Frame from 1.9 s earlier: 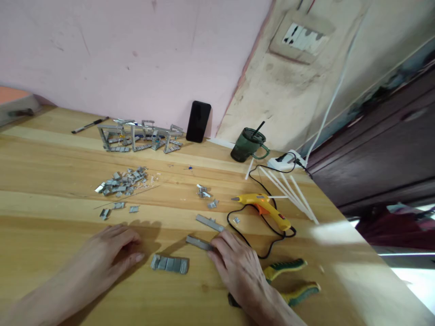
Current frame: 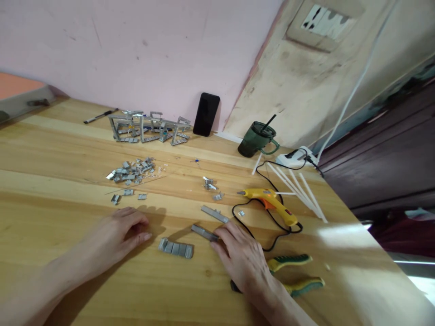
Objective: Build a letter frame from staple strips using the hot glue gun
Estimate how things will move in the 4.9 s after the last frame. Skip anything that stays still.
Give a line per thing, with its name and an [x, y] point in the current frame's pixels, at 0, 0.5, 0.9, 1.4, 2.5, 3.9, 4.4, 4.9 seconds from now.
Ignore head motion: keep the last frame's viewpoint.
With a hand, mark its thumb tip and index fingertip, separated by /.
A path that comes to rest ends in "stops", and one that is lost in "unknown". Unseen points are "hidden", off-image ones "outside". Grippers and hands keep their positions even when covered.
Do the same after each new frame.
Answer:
small staple piece: [242, 214] [242, 214] [242, 214] [242, 214] [242, 214] [242, 214] [240, 223] [237, 234]
left hand: [149, 230]/[146, 231] [149, 241]/[152, 230] [148, 242]/[153, 231] [149, 242]/[153, 230] [155, 248]/[163, 231] [144, 240]/[149, 224] unknown
right hand: [216, 239]/[214, 239] [216, 236]/[216, 238] [217, 236]/[215, 240] [216, 236]/[216, 241] [200, 257]/[199, 252] [209, 232]/[212, 230] [236, 213]/[234, 216] [239, 235]/[232, 234]

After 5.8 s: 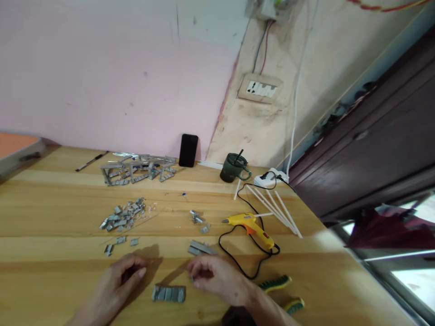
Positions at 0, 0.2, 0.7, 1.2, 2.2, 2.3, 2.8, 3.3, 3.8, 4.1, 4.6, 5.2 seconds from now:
small staple piece: [192, 279] [198, 270] [231, 257] [218, 272] [212, 279] [211, 278] [207, 283] [201, 288] [200, 286] stops
left hand: [147, 267]/[150, 271] [146, 267]/[149, 275] [181, 221]/[181, 226] [175, 222]/[176, 222] [140, 278]/[162, 264] [131, 262]/[154, 241] [139, 276]/[163, 257] [130, 262]/[148, 246] [143, 308]/[155, 277] [142, 308]/[154, 276] [145, 301]/[155, 279] [147, 299]/[153, 279]
right hand: [197, 285]/[194, 282] [200, 273]/[197, 271] [232, 259]/[230, 258] [218, 280]/[216, 276] [212, 285]/[211, 280] [211, 284]/[210, 279] [206, 288]/[204, 284] [202, 291]/[198, 289] [204, 288]/[197, 289] [205, 289]/[198, 288] [205, 290]/[198, 289] [212, 262]/[208, 262]

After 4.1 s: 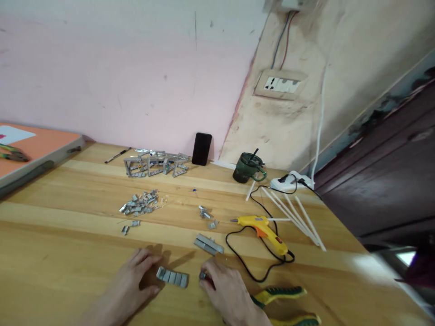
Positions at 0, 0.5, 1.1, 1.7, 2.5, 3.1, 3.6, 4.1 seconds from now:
long grey staple strip: [206, 247] [206, 247] [206, 247] [207, 247] [208, 265] [190, 314] [179, 317] [192, 279]
left hand: [149, 285]/[162, 260] [153, 279]/[162, 263] [154, 278]/[161, 262] [155, 277]/[162, 262] [150, 271]/[156, 253] [173, 317]/[179, 303] [167, 318]/[175, 309] [156, 284]/[158, 265]
right hand: [208, 281]/[201, 278] [208, 282]/[201, 279] [217, 257]/[213, 257] [215, 253]/[211, 254] [214, 262]/[209, 263] [205, 301]/[191, 294] outside/[176, 311] [192, 282]/[185, 274]

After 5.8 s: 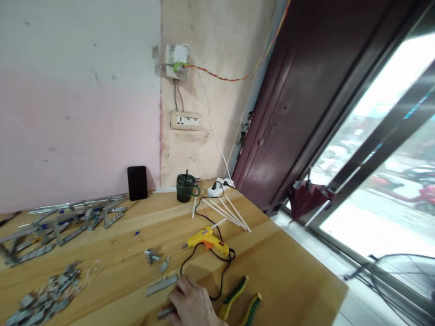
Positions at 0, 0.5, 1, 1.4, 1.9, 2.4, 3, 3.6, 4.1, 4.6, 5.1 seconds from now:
clump of short staple pieces: [152, 256] [152, 256] [141, 267] [111, 288] [111, 293] [103, 306] [103, 299] [91, 301] [69, 314] [69, 318] [81, 310]
right hand: [170, 321]/[171, 307] [165, 277]/[166, 274] [151, 267]/[148, 266] [129, 291]/[119, 296] [129, 285]/[122, 298] [126, 289]/[122, 302] [110, 274]/[113, 262] [92, 305]/[103, 293] [114, 276]/[115, 271] [99, 282]/[92, 285] [87, 297]/[97, 294]

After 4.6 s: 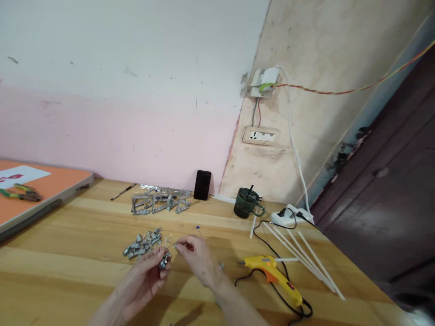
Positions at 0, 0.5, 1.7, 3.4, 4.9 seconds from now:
clump of short staple pieces: [164, 261] [173, 259] [184, 256] [175, 269] [181, 269]
left hand: [166, 253]/[167, 252] [173, 254]/[174, 255] [191, 259]/[182, 262] [173, 268]/[172, 270] [176, 273]/[181, 279]
right hand: [177, 249]/[172, 248] [180, 252]/[180, 255] [184, 267]/[184, 252] unknown

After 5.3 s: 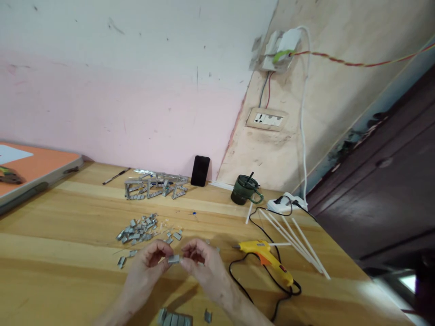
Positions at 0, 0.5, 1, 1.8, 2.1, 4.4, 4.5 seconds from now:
clump of short staple pieces: [173, 259] [175, 254] [174, 255] [176, 258] [184, 247] [185, 251] [185, 251]
left hand: [173, 256]/[171, 257] [175, 258]/[172, 259] [175, 255]/[173, 264] [178, 260]/[173, 265] [170, 247]/[164, 259] outside/[158, 282] outside/[157, 281]
right hand: [179, 263]/[178, 258] [178, 257]/[175, 259] [176, 258]/[171, 259] [175, 265]/[174, 264] [185, 253]/[181, 252] [229, 293]/[228, 289] [225, 297]/[224, 294]

